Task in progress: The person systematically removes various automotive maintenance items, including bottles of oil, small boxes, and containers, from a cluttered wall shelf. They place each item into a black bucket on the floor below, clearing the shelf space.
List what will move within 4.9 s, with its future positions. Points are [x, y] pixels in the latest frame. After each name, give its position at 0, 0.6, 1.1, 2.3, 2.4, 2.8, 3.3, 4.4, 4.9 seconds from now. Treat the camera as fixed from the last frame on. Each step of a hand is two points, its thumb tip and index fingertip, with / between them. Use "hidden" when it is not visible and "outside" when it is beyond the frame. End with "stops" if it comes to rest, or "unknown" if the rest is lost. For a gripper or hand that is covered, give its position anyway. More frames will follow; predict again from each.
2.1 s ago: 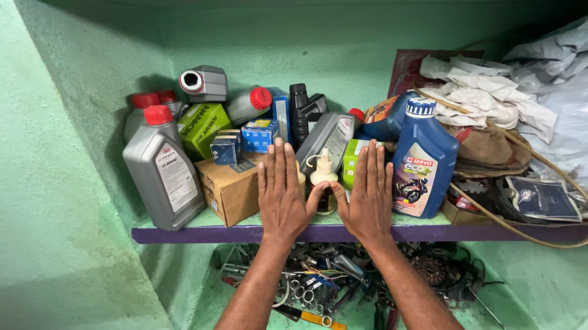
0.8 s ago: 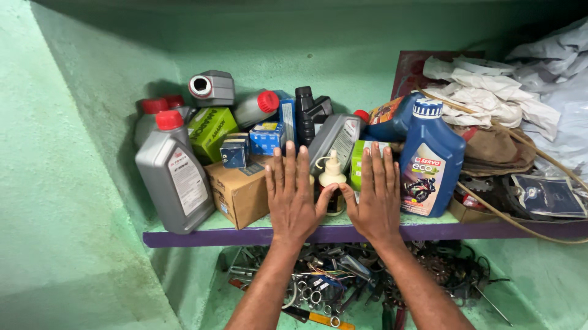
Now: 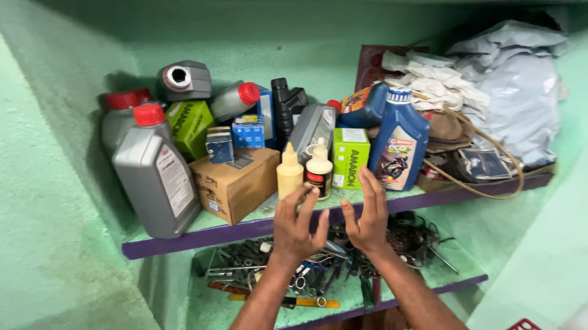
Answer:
blue Servo oil bottle: [398, 144] [398, 144] [398, 144] [403, 157] [404, 164] [413, 222] [442, 280] outside outside
left hand: [326, 210]/[315, 188] [393, 194]/[369, 161] [409, 184]/[375, 154] [392, 197]/[369, 175] [401, 201]/[372, 174] [427, 249]/[407, 228] [439, 281]/[424, 265] outside outside
right hand: [345, 198]/[362, 172] [404, 185]/[442, 154] [412, 184]/[448, 149] [405, 197]/[420, 169] [409, 206]/[419, 175] [428, 262]/[430, 225] [456, 320]/[457, 286] outside outside

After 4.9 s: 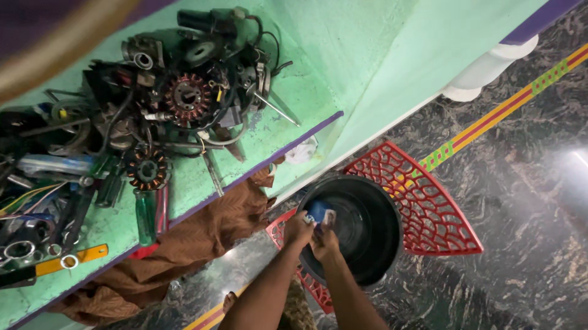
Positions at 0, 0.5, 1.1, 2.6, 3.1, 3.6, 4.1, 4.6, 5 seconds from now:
blue Servo oil bottle: [320, 215] [342, 224] stops
green Amaron box: hidden hidden hidden hidden hidden hidden outside [167, 281] [260, 206]
left hand: [316, 220]/[306, 208] [306, 222]/[299, 214] [273, 230]/[269, 213] unknown
right hand: [322, 217]/[315, 218] [320, 214]/[318, 212] [309, 215]/[296, 199] unknown

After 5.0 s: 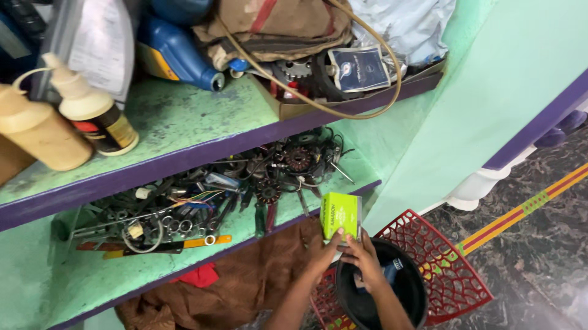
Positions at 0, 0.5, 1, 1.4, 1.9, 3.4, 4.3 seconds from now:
green Amaron box: [341, 216] [364, 176] [360, 163] stops
pale yellow squeeze bottle: [39, 131] [39, 131] [39, 131] [39, 131] [39, 131] [38, 136] [65, 157]
left hand: [340, 232]/[333, 228] [379, 214]/[353, 191] [367, 216]/[345, 195] [354, 202]/[338, 183] [266, 211]/[247, 187] [63, 157]/[2, 134] [74, 192]/[46, 146]
right hand: [350, 237]/[351, 226] [377, 189]/[379, 185] [373, 180]/[375, 178] [356, 189]/[351, 183] [272, 207]/[263, 190] [101, 157]/[123, 79] [129, 142]/[146, 95]

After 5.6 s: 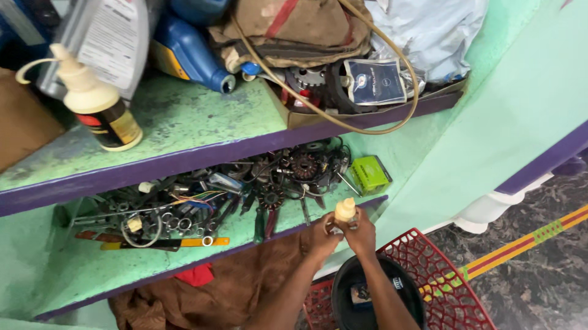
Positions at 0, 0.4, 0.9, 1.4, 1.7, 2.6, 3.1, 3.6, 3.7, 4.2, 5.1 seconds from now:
pale yellow squeeze bottle: [345, 214] [345, 195] [343, 189] stops
cream squeeze bottle with black and red label: [98, 107] [98, 107] [98, 107] [98, 107] [98, 107] [98, 107] [113, 109] [139, 111] [145, 105] [157, 98] [179, 193]
left hand: [342, 237]/[340, 214] [335, 198]/[340, 201] [328, 190]/[336, 196] [318, 205]/[325, 205] [303, 211]/[307, 201] [59, 138]/[15, 118] [114, 142]/[95, 127] [104, 143]/[70, 128] [93, 137]/[46, 124] [89, 134]/[27, 123] [186, 235]/[147, 193]
right hand: [335, 221]/[350, 208] [340, 205]/[351, 193] [342, 202]/[355, 189] [336, 209]/[341, 201] [308, 209]/[313, 197] [124, 104]/[132, 67] [125, 139]/[129, 96] [134, 129]/[137, 92] [139, 121]/[142, 88] [154, 110]/[154, 88] [187, 214]/[186, 166]

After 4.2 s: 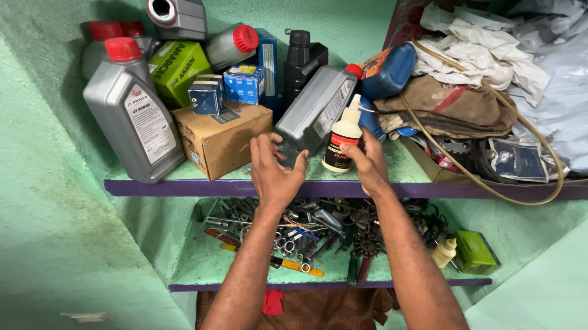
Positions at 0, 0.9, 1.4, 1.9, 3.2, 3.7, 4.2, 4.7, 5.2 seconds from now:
cream squeeze bottle with black and red label: [344, 138] [349, 207] [396, 267] [441, 273] [430, 258] [433, 254] stops
left hand: [305, 153]/[279, 140] [356, 239]/[337, 201] [393, 281]/[389, 255] [430, 296]/[419, 261] [438, 295]/[419, 261] [427, 281]/[419, 260] [418, 270]/[410, 242] [365, 227]/[364, 190] [311, 144]/[291, 104]
right hand: [344, 146]/[342, 131] [350, 225]/[351, 189] [385, 281]/[401, 259] [431, 280]/[444, 267] [424, 272]/[433, 265] [427, 280]/[432, 272] [422, 267]/[416, 248] [372, 220]/[370, 193] [351, 116]/[356, 107]

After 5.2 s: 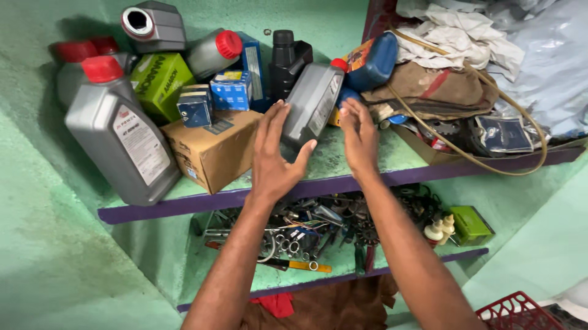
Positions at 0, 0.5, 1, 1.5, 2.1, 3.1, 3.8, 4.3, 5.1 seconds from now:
grey oil bottle with red cap: [311, 104] [307, 108] [308, 105] [306, 118] [305, 122] [351, 241] [372, 283] [426, 282] [401, 241]
left hand: [311, 144]/[287, 107] [303, 144]/[279, 112] [311, 150]/[281, 112] [303, 150]/[286, 113] [313, 162]/[290, 132] [348, 274]/[315, 253] [380, 301]/[357, 276] [426, 299]/[407, 266] [394, 263]/[382, 252]
right hand: [344, 112]/[347, 102] [331, 123]/[335, 112] [314, 153]/[336, 106] [315, 157]/[325, 112] [333, 141]/[336, 114] [362, 287]/[367, 242] [389, 315]/[384, 288] [428, 311]/[429, 283] [402, 265]/[415, 254]

